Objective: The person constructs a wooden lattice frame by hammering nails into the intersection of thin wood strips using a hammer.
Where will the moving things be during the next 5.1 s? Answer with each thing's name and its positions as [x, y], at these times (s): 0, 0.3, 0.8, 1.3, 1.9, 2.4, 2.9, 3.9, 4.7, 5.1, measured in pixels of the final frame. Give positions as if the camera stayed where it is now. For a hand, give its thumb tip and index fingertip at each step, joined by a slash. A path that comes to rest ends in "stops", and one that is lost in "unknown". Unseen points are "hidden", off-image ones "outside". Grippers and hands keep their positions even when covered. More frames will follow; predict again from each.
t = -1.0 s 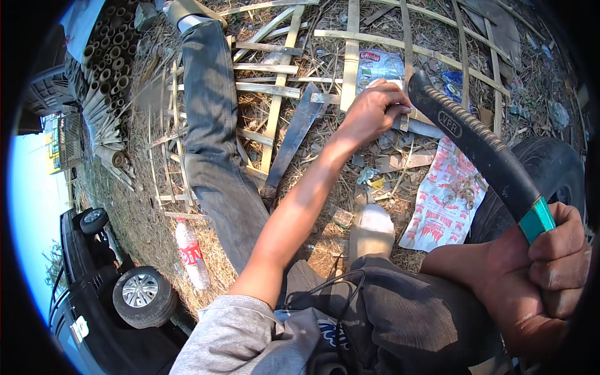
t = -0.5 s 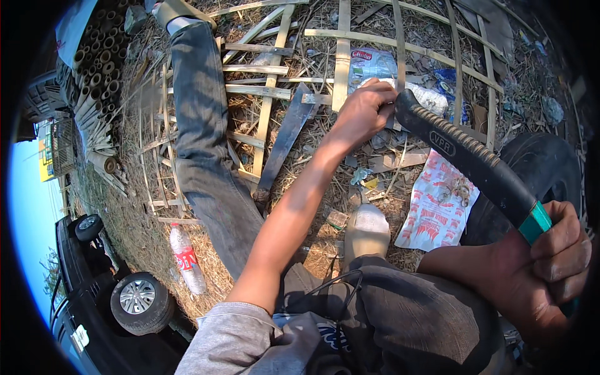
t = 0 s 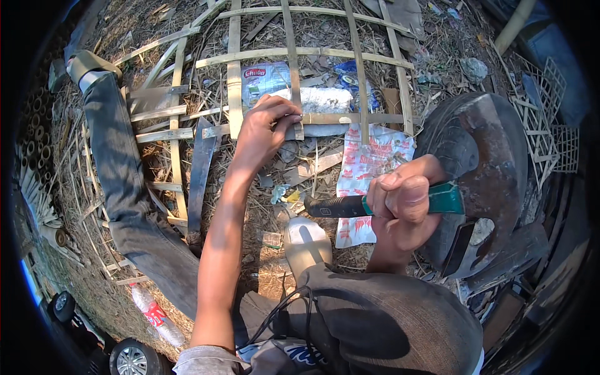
claw hammer with green and black handle: [433, 199] [344, 205] [326, 165] [332, 164] [333, 170] [340, 170] [345, 166] [337, 163] [356, 159] [332, 157]
right hand: [415, 189]/[390, 181] [293, 203]/[305, 200] [304, 178]/[311, 174] [332, 177]/[322, 192] [334, 181]/[326, 195] [341, 179]/[331, 194] [347, 173]/[334, 192] [334, 171]/[329, 190] [353, 159]/[340, 180] [342, 159]/[333, 187]

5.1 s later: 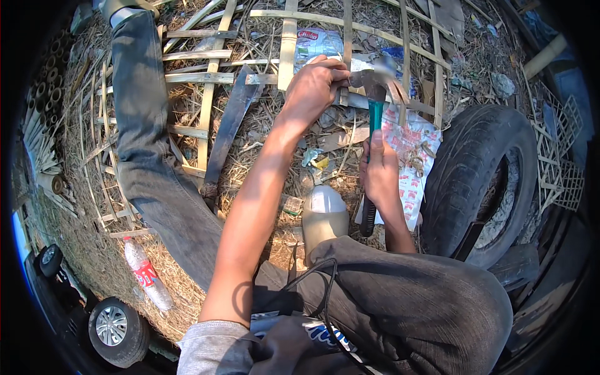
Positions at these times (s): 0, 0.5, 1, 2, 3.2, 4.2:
claw hammer with green and black handle: [375, 130] [398, 132] [380, 131] [377, 130] [382, 127] [397, 139]
right hand: [386, 134]/[369, 159] [399, 133]/[379, 158] [385, 131]/[374, 155] [381, 127]/[369, 153] [384, 128]/[369, 159] [396, 139]/[376, 163]

